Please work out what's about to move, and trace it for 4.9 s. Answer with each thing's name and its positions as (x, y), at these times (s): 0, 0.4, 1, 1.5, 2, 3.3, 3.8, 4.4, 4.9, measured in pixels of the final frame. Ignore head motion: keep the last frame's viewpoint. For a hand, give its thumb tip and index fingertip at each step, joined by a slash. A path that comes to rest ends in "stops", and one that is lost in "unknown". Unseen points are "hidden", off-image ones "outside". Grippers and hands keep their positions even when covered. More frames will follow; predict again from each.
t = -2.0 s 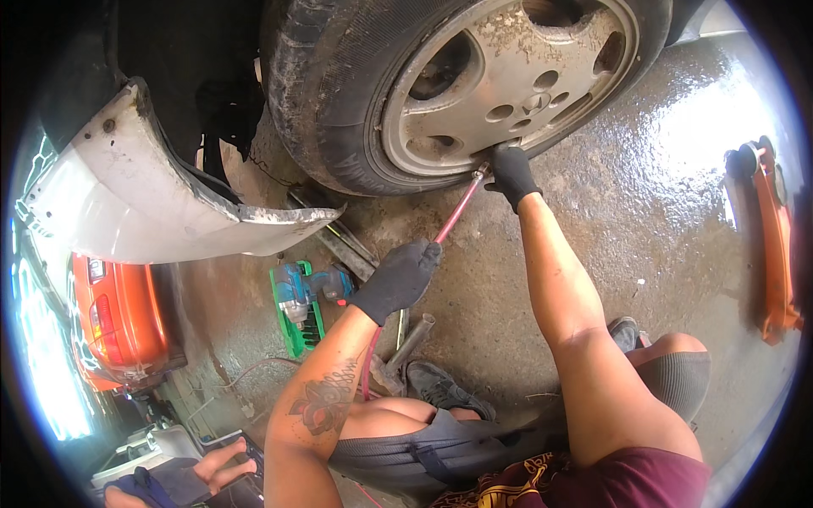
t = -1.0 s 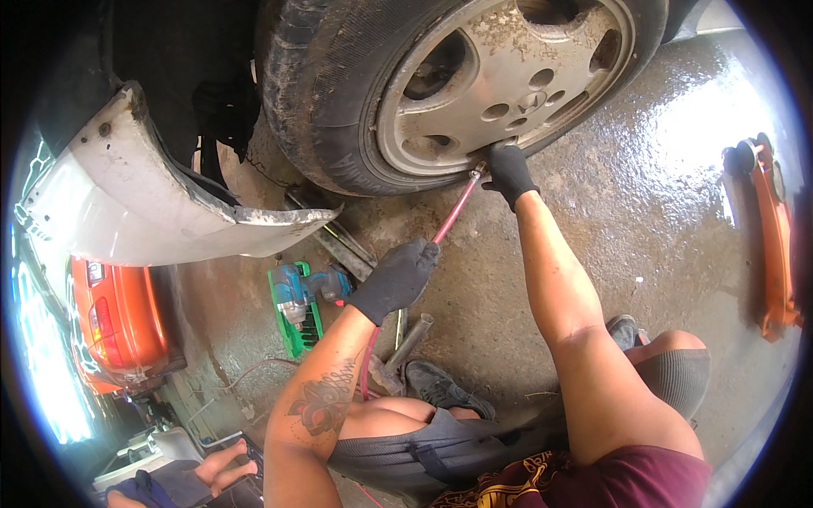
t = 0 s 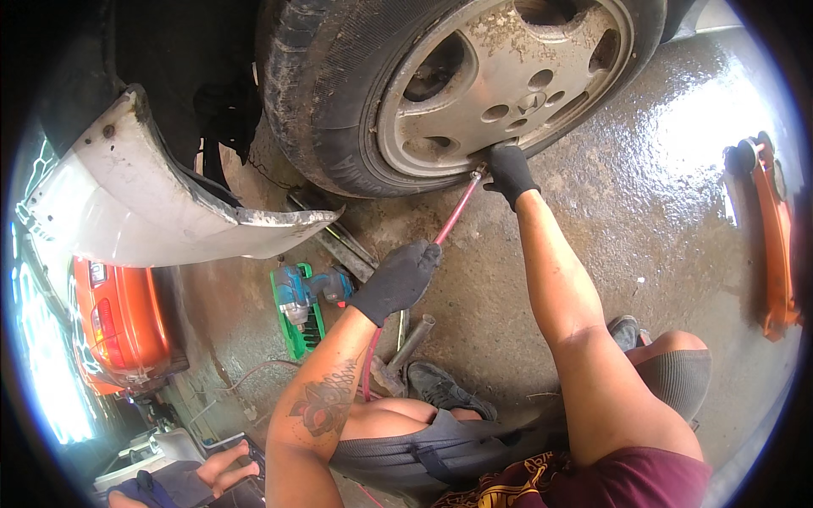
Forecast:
red air hose with metal chuck: (455, 213) (456, 212) (438, 232) (431, 230) (438, 225) (447, 212) stops
left hand: (437, 249)/(427, 261) (436, 249)/(424, 260) (598, 368)/(590, 353) (561, 362)/(525, 340) (484, 356)/(480, 338) (428, 246)/(423, 249) (427, 244)/(420, 250) stops
right hand: (493, 179)/(480, 163) (494, 170)/(478, 158) (479, 186)/(479, 171) (473, 191)/(474, 175) (482, 185)/(485, 166) (502, 142)/(492, 164) (506, 146)/(489, 159) (495, 142)/(481, 168) (486, 173)/(485, 174)

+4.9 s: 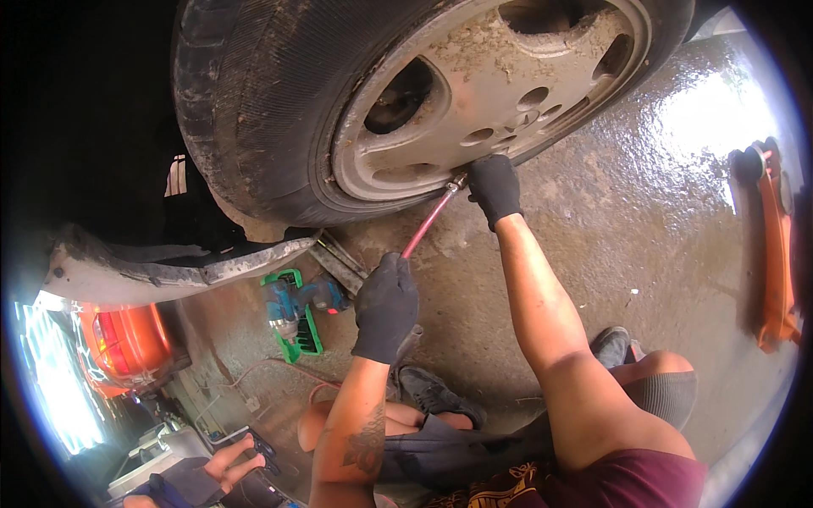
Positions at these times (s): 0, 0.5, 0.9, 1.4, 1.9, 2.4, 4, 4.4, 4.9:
right hand: (474, 179)/(474, 179) (469, 174)/(468, 173) (466, 173)/(468, 171) (467, 170)/(468, 170) (468, 168)/(468, 166) (468, 167)/(468, 165) (466, 195)/(469, 179) stops

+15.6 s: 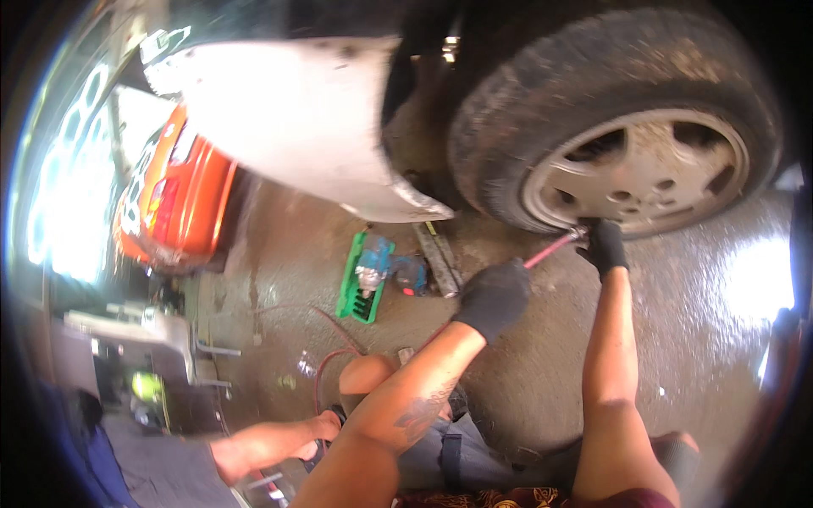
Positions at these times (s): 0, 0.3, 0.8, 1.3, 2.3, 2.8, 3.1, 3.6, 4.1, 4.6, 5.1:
right hand: (574, 251)/(580, 223) (572, 251)/(577, 224) (569, 246)/(574, 224) (604, 216)/(586, 224) (605, 226)/(594, 230) (574, 230)/(584, 220) (601, 217)/(598, 209) (601, 214)/(597, 209) (600, 217)/(596, 212) (604, 216)/(600, 210) (596, 217)/(595, 208)

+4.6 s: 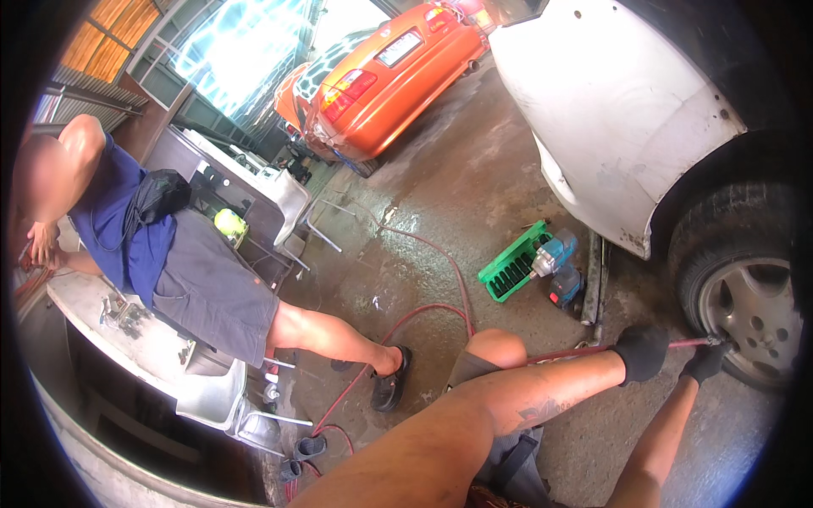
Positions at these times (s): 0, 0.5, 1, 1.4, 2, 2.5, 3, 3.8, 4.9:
right hand: (726, 339)/(724, 333) (720, 336)/(722, 329) (712, 338)/(723, 329) (715, 336)/(722, 328) (714, 337)/(726, 332) (719, 337)/(727, 332) (716, 337)/(726, 331) (722, 335)/(723, 330) (709, 341)/(723, 329)

